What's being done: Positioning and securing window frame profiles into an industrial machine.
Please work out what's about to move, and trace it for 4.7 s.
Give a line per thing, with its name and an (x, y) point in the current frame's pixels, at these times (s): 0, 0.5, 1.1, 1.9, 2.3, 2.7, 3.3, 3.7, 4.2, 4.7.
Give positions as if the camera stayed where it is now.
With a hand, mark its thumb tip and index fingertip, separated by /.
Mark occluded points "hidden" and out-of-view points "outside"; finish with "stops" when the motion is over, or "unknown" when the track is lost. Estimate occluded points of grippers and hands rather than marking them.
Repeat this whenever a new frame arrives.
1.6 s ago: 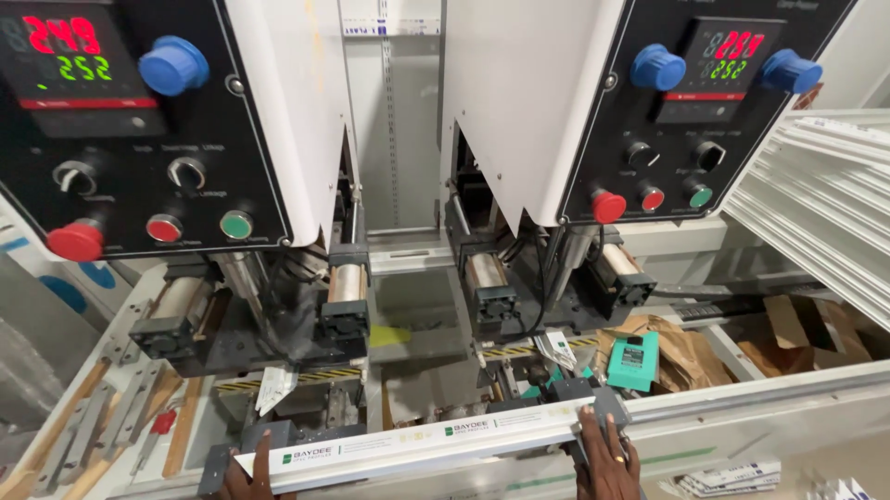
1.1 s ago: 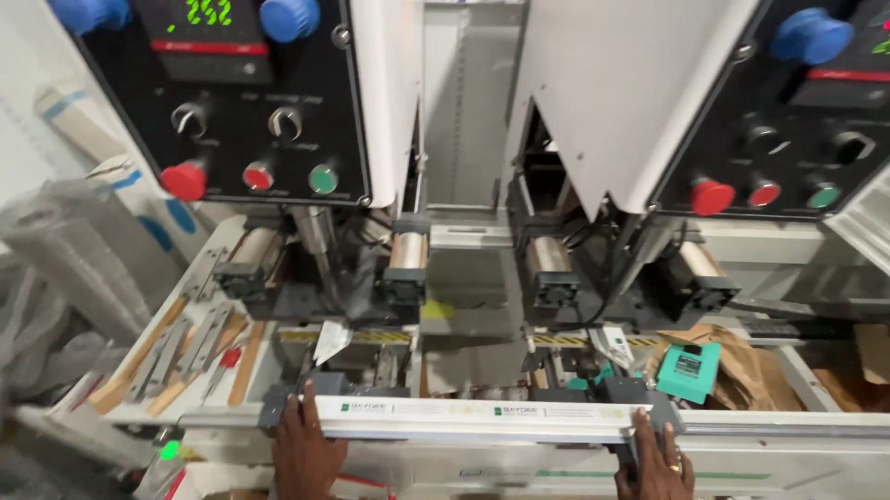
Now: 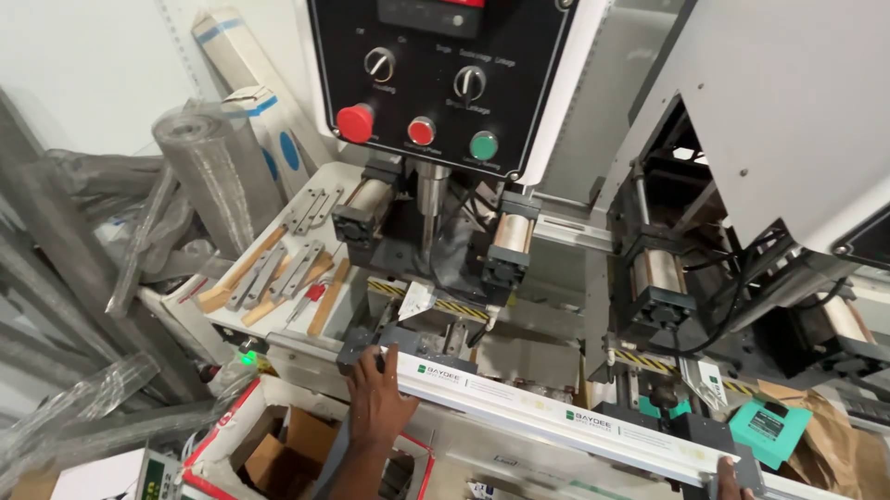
left hand: (419, 390)/(392, 345) (416, 397)/(395, 344) (414, 395)/(394, 347) (402, 397)/(394, 349) stops

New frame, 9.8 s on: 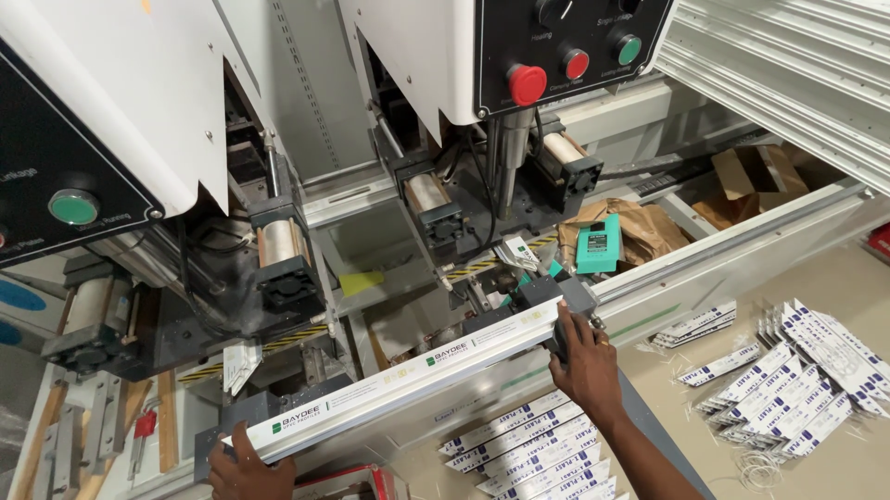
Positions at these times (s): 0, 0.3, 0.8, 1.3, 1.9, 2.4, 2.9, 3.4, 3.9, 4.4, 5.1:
right hand: (554, 361)/(564, 304) (554, 362)/(564, 304) (555, 359)/(565, 303) (555, 359)/(569, 302) (559, 361)/(553, 306) (557, 365)/(566, 298) (552, 367)/(569, 298) (552, 349)/(577, 300) (560, 349)/(562, 312) (563, 344)/(568, 298) (562, 340)/(565, 296)

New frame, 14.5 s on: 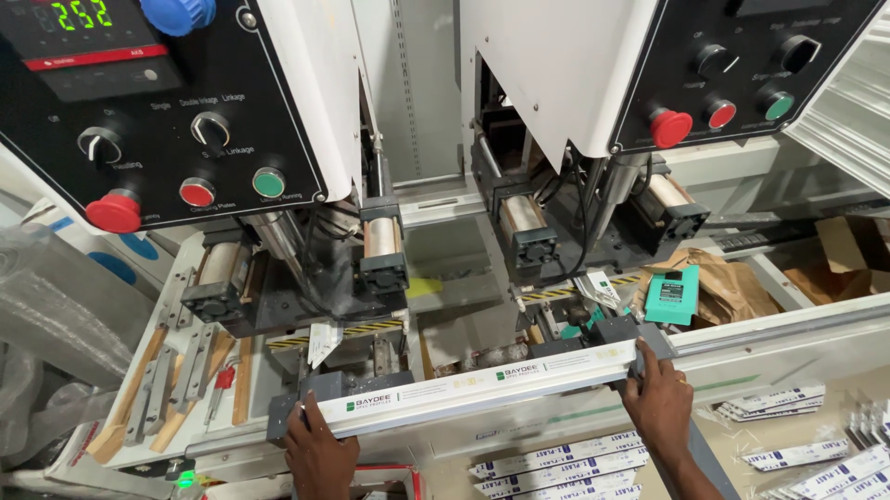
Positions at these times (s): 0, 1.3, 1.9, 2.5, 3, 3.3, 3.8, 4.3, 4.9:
left hand: (349, 432)/(308, 394) (345, 422)/(306, 412) (343, 416)/(310, 414) stops

